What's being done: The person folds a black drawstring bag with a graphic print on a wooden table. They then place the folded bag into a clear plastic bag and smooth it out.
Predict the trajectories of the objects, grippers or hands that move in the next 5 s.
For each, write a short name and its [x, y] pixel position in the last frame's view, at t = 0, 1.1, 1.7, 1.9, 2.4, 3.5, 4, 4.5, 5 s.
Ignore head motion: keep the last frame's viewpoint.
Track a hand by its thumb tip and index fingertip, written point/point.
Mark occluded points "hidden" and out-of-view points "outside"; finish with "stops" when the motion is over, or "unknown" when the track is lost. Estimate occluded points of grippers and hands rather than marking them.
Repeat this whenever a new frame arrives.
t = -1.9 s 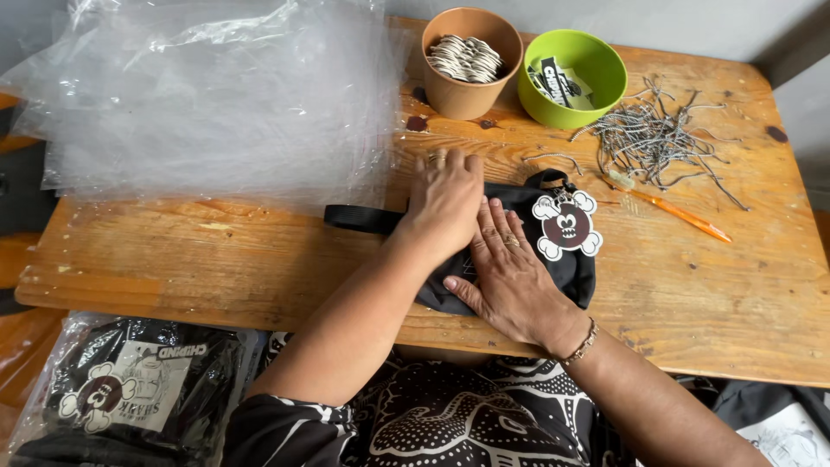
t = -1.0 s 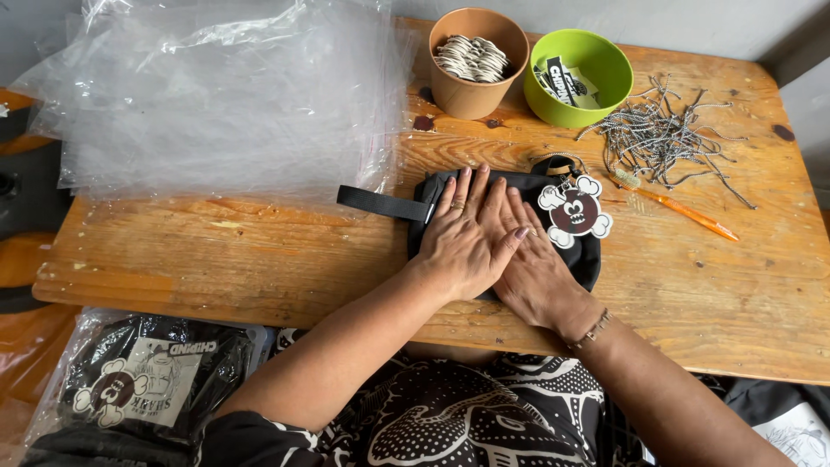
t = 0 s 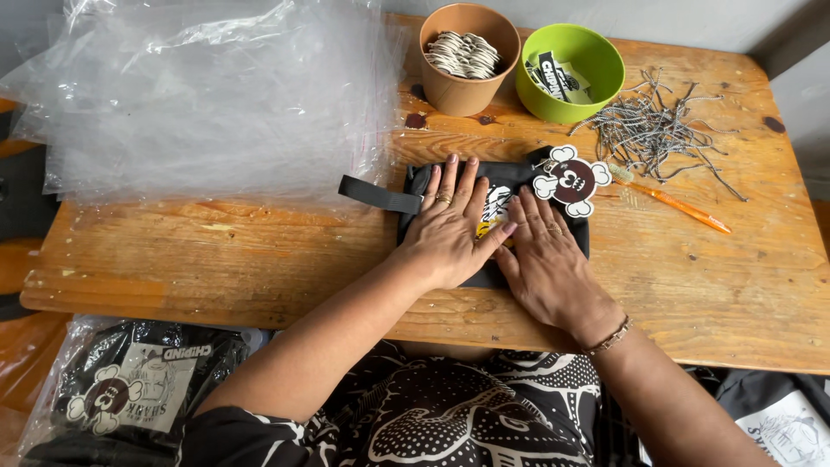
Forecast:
left hand: [515, 229]/[483, 181] [489, 229]/[479, 183] [485, 234]/[472, 188] [505, 247]/[494, 205] [488, 243]/[475, 193] [493, 247]/[475, 192] [482, 239]/[474, 188] [483, 238]/[469, 188] [460, 220]/[464, 168]
right hand: [493, 249]/[512, 202] [493, 250]/[498, 203] [489, 254]/[515, 208] [501, 257]/[513, 208] [511, 277]/[517, 229] [560, 306]/[552, 272] [478, 285]/[484, 228] [567, 225]/[571, 220] [539, 210]/[529, 170]

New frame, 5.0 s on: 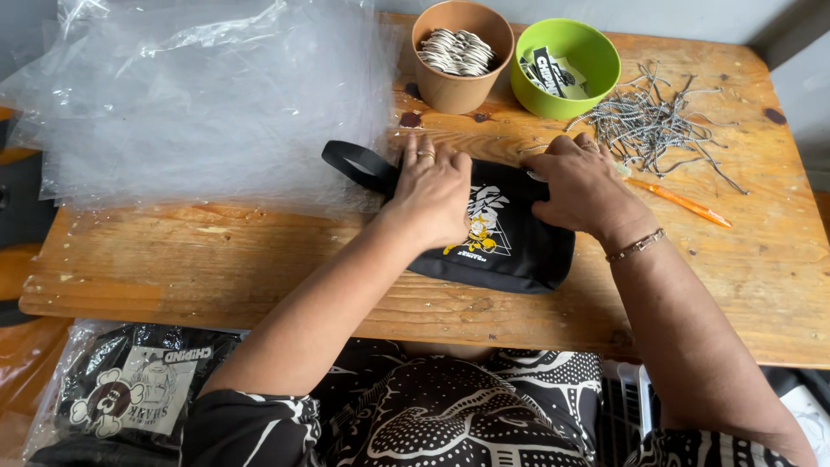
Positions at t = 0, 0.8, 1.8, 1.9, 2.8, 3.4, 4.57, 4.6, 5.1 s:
black printed pouch with strap and skull tag: [485, 222] [486, 225] [491, 196] [491, 197] [490, 206] stops
left hand: [456, 220]/[459, 167] [462, 212]/[458, 172] [438, 240]/[462, 230] [443, 268]/[458, 239] [491, 217]/[489, 167] [494, 222]/[467, 168] [512, 244]/[461, 168] [513, 245]/[461, 168] [512, 244]/[480, 167]
right hand: [536, 208]/[525, 168] [551, 193]/[564, 164] [570, 256]/[552, 227] [569, 277]/[549, 234] [507, 218]/[530, 175] [499, 217]/[525, 173] [509, 208]/[539, 170] [512, 210]/[545, 171] [534, 234]/[542, 193]

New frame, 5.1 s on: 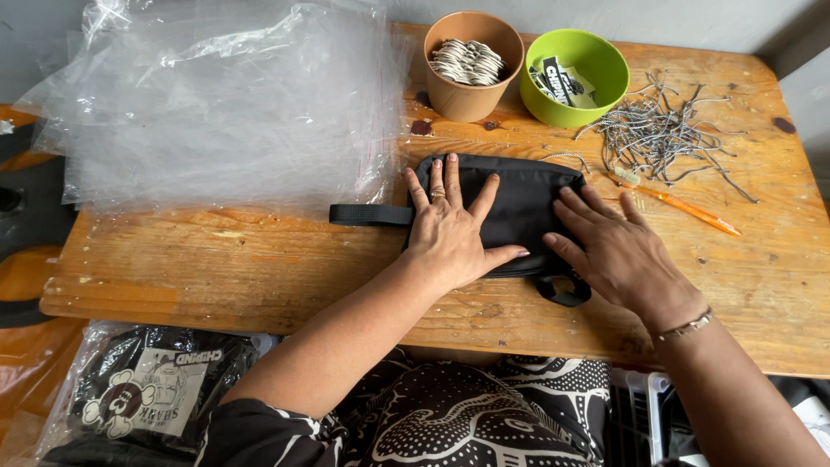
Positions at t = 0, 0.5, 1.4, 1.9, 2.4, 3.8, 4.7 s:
black printed pouch with strap and skull tag: [502, 215] [500, 216] [501, 215] [502, 214] [504, 213] [497, 210] [494, 198]
left hand: [523, 251]/[491, 174] [524, 254]/[483, 174] [526, 254]/[464, 177] [504, 255]/[462, 176] [506, 249]/[464, 175] [505, 189]/[491, 144] [498, 180]/[486, 143]
right hand: [545, 241]/[552, 201] [530, 230]/[556, 195] [495, 202]/[528, 153] [483, 262]/[495, 207] [478, 259]/[489, 209] [516, 198]/[549, 151] [496, 220]/[524, 168]

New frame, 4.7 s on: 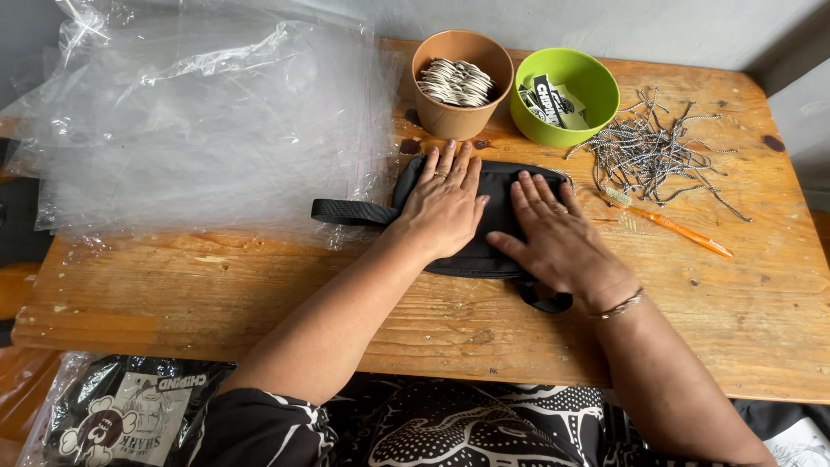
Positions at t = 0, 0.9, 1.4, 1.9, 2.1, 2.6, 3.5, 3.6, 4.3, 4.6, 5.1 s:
black printed pouch with strap and skull tag: [485, 218] [487, 218] [487, 202] [508, 169] [530, 159] [506, 218] [496, 220] stops
left hand: [488, 200]/[476, 161] [517, 203]/[482, 167] [485, 283]/[487, 210] [463, 173]/[463, 160] [479, 151]/[458, 137] [466, 159]/[443, 117] [493, 190]/[477, 162] [494, 192]/[474, 164] [495, 208]/[476, 169] [496, 205]/[478, 169] [519, 210]/[495, 171]
right hand: [487, 241]/[515, 187] [486, 292]/[482, 219] [524, 244]/[519, 227] [557, 244]/[581, 160] [609, 192]/[616, 160] [580, 180]/[610, 139] [453, 268]/[489, 206] [426, 301]/[455, 221] [556, 198]/[577, 166] [538, 211]/[561, 179] [529, 220]/[547, 187]

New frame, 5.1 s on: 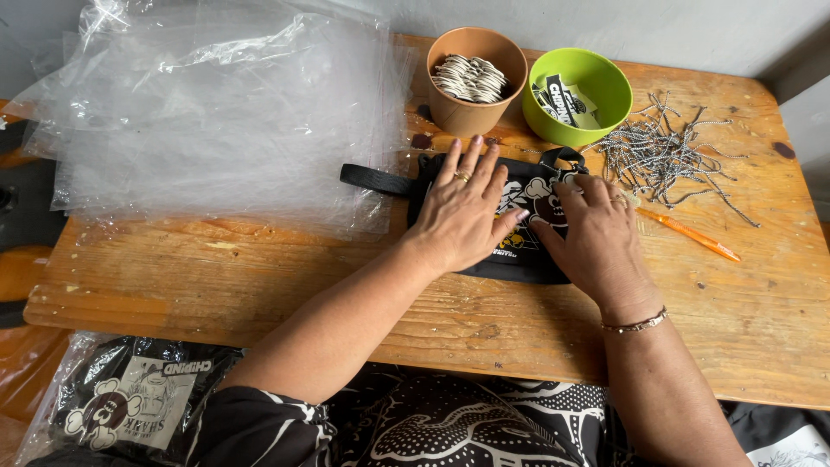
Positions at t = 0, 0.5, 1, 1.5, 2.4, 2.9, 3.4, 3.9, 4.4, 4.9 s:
left hand: [528, 208]/[504, 170] [516, 195]/[496, 142] [526, 210]/[503, 173] [513, 216]/[504, 171] [502, 193]/[488, 169] [500, 180]/[472, 140] [509, 179]/[477, 143] [504, 199]/[486, 160] [505, 202]/[495, 161] [509, 215]/[494, 173]
right hand: [537, 219]/[556, 188] [445, 284]/[461, 227] [450, 290]/[472, 245] [535, 224]/[557, 186] [463, 284]/[479, 224] [471, 235]/[480, 190] [469, 240]/[468, 188] [512, 290]/[531, 248] [539, 221]/[569, 185] [524, 237]/[558, 196]

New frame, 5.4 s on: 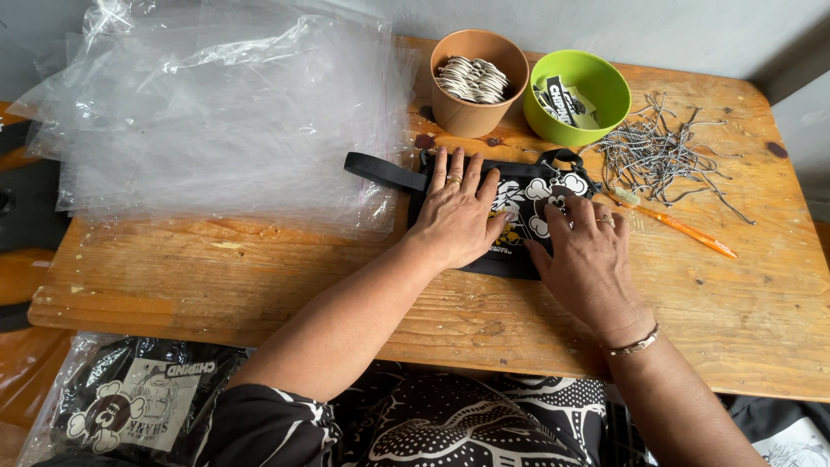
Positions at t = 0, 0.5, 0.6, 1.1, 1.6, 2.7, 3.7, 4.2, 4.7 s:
black and white CHIPIND sticker: [559, 101] [559, 101] [559, 101] [557, 105] [568, 150] [501, 240] [506, 248] [508, 250] [499, 252]
left hand: [512, 213]/[495, 173] [515, 218]/[503, 172] [514, 219]/[504, 174] [516, 221]/[506, 174] [496, 168]/[489, 192] [510, 181]/[503, 179] [482, 236]/[503, 163] [495, 249]/[505, 174] [500, 197]/[491, 168]
right hand: [527, 241]/[545, 209] [598, 107]/[598, 104] [582, 101]/[592, 91] [554, 94]/[564, 92] [566, 134]/[563, 121] [503, 238]/[497, 232] [506, 247]/[507, 238] [522, 248]/[520, 244] [524, 178]/[521, 156]

